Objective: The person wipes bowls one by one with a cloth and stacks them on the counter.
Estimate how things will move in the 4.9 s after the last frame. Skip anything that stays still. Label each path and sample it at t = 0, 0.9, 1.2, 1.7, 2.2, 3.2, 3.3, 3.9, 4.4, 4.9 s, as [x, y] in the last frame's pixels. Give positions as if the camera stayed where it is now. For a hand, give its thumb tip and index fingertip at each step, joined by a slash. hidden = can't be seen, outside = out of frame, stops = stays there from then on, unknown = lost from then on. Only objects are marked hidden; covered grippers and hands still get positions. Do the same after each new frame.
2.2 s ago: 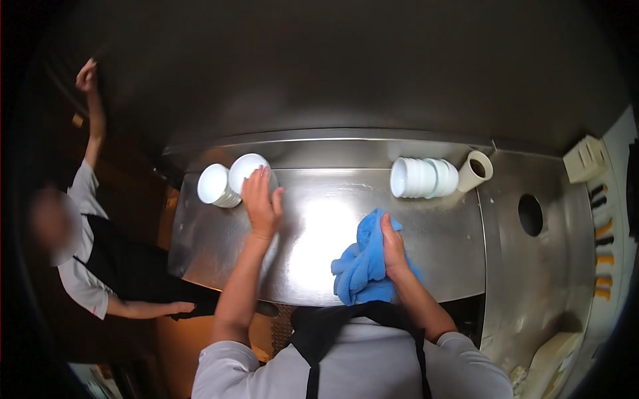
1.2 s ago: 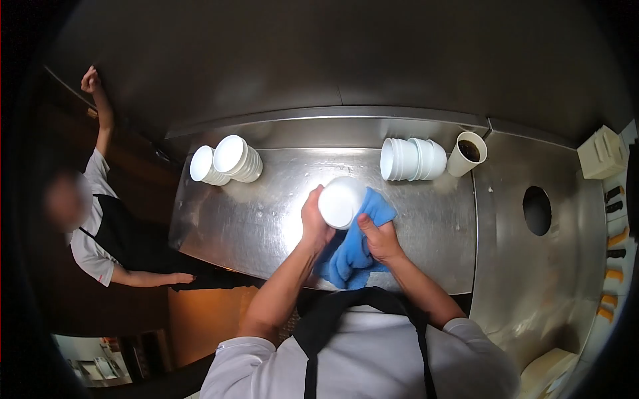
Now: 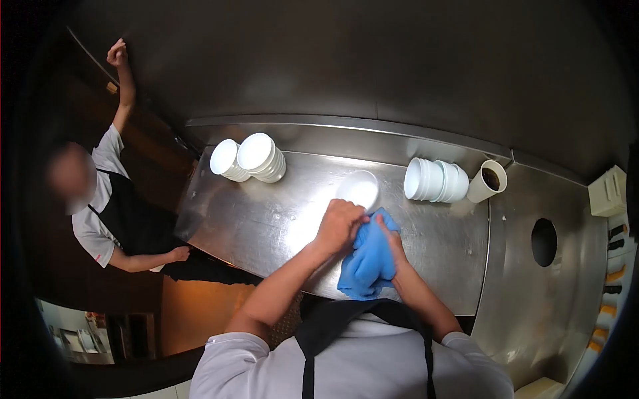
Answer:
blue cloth: [366, 259] [388, 262] [396, 241] [381, 249] [377, 258] [373, 257] [375, 256] [388, 261] [384, 249] [378, 243]
small white bowl: [357, 192] [308, 172] [308, 172] [308, 172] [308, 172] hidden hidden hidden hidden hidden
small white bowl: [415, 179] [411, 180] [400, 210] [371, 217] [372, 221] [302, 164] [305, 167] stops
small white bowl: hidden [429, 180] [429, 180] [429, 180] [429, 180] [429, 180] [429, 180] [430, 179] [401, 213] [365, 212]
left hand: [362, 220]/[363, 217] [402, 193]/[399, 195] [383, 229]/[382, 235] [366, 198]/[384, 198] [356, 202]/[373, 198] [316, 180]/[317, 180] [318, 181]/[318, 181] [420, 203]/[428, 193] [389, 219]/[382, 223] [353, 191]/[376, 195]
right hand: [378, 216]/[367, 221] [419, 229]/[412, 230] [394, 222]/[394, 213] [361, 252]/[363, 233] [384, 230]/[382, 223] [392, 210]/[382, 215] [399, 213]/[389, 217] [414, 226]/[402, 227] [391, 221]/[390, 213] [357, 244]/[363, 216]

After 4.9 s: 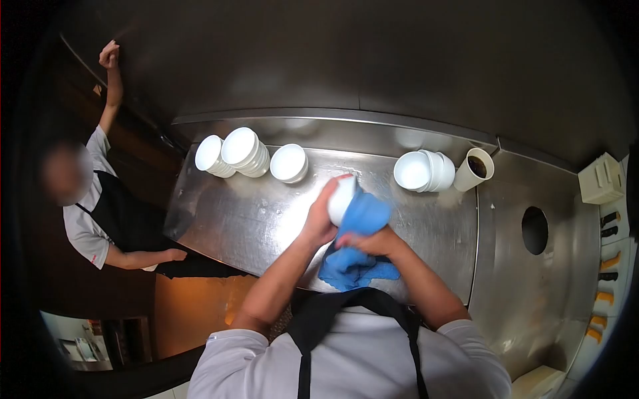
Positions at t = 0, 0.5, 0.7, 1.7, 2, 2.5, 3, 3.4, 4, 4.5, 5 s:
blue cloth: [359, 231] [357, 245] [367, 236] [357, 243] [357, 252] [392, 239] [382, 244] [358, 240] [361, 237] [370, 248] [389, 256]
small white bowl: [344, 200] [340, 203] [359, 198] [284, 159] [287, 162] [287, 162] [287, 162] [287, 162] hidden hidden hidden
small white bowl: [412, 171] [412, 171] [412, 171] [412, 171] [412, 171] [371, 192] [377, 197] [349, 203] [284, 150] [292, 159] [292, 159]
left hand: [331, 179]/[356, 184] [315, 180]/[346, 182] [343, 199]/[354, 195] [298, 171]/[294, 167] [384, 199]/[391, 174] [359, 184]/[358, 189] [363, 190]/[368, 172] [338, 179]/[353, 181] [299, 167]/[297, 166] [407, 202]/[411, 184] [427, 193]/[426, 183]
right hand: [338, 233]/[344, 205] [358, 209]/[355, 202] [388, 180]/[378, 183] [386, 189]/[371, 197] [373, 211]/[364, 214] [389, 219]/[393, 218] [391, 199]/[384, 197] [361, 205]/[360, 194] [378, 193]/[368, 197] [401, 210]/[388, 211] [436, 229]/[420, 228]

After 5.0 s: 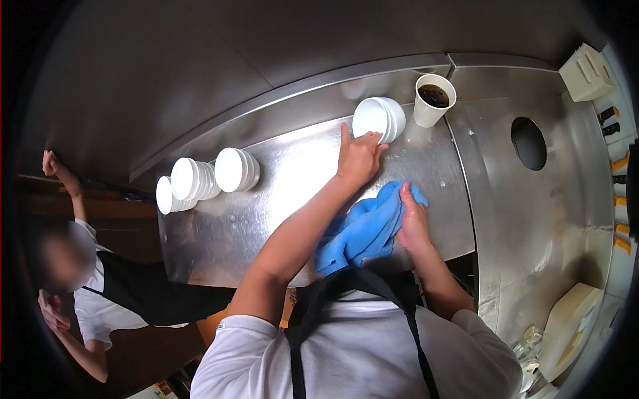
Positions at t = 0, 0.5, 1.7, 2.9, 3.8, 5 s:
blue cloth: [365, 229] [366, 228] [337, 223] [354, 222] [388, 206] [342, 219]
small white bowl: [373, 121] [391, 111] [313, 189] [220, 169] [228, 170] [228, 170]
small white bowl: hidden hidden [393, 118] [393, 118] [358, 159] [329, 172]
left hand: [384, 145]/[381, 135] [401, 128]/[391, 127] [296, 178]/[304, 159] [236, 181]/[229, 173] [376, 177]/[368, 188] [325, 186]/[328, 194]
right hand: [407, 183]/[390, 188] [411, 180]/[392, 182] [307, 234]/[307, 202] [375, 172]/[354, 180] [387, 196]/[385, 184] [341, 179]/[349, 157]

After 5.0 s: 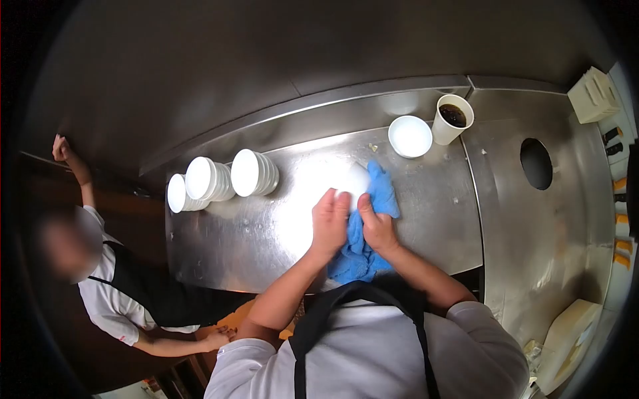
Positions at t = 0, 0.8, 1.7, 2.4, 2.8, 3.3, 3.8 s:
blue cloth: [361, 229] [353, 232] [409, 210] [361, 234] [359, 242] [334, 204] [337, 231]
small white bowl: [349, 184] [239, 170] stops
small white bowl: [410, 137] [410, 137] [399, 184] [342, 205] [344, 206] [324, 178] [289, 160]
left hand: [347, 197]/[349, 204] [255, 179]/[251, 177] [398, 192]/[390, 202] [330, 186]/[349, 185] [324, 183]/[348, 178] [332, 195]/[330, 193] [311, 190]/[309, 179]
right hand: [363, 191]/[371, 170] [360, 184]/[345, 199] [395, 199]/[400, 186] [337, 243]/[341, 223] [344, 240]/[346, 217] [320, 185]/[324, 180] [349, 176]/[333, 190]

